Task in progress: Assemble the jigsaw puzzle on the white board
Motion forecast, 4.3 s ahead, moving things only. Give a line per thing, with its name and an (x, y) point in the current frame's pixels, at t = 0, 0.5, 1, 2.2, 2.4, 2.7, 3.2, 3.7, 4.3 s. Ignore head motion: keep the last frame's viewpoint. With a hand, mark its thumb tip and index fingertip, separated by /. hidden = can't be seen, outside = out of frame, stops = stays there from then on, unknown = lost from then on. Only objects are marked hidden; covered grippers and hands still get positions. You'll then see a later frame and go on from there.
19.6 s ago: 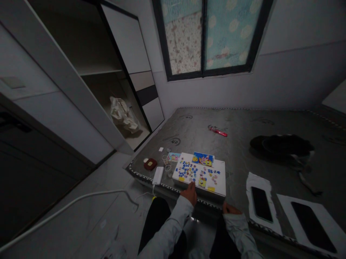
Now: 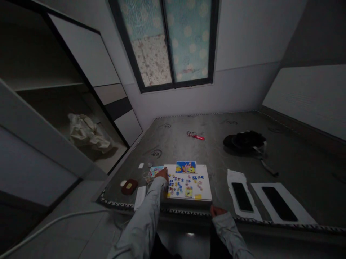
small jigsaw piece: hidden hidden hidden (187, 180) (186, 181) (183, 183) (183, 185) (182, 185) (180, 183)
left hand: (171, 174)/(168, 170) (168, 169)/(164, 168) (169, 170)/(166, 169) (186, 178)/(184, 179) (186, 179)/(184, 180) (184, 181)/(182, 183) (183, 183)/(181, 183) (183, 183)/(180, 184) (182, 184)/(179, 184)

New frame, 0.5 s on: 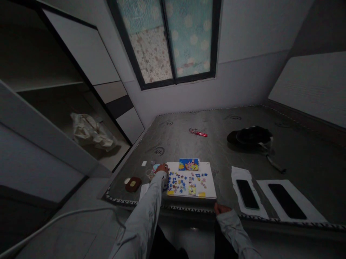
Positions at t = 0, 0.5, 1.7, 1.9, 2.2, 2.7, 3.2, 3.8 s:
small jigsaw piece: hidden hidden (190, 177) (189, 178) (186, 180) (187, 183) (186, 183) (184, 181)
left hand: (171, 167)/(167, 166) (172, 168)/(169, 167) (189, 175)/(187, 176) (189, 177)/(187, 178) (187, 178)/(185, 180) (187, 181)/(184, 181) (186, 181)/(184, 182) (186, 182)/(182, 182)

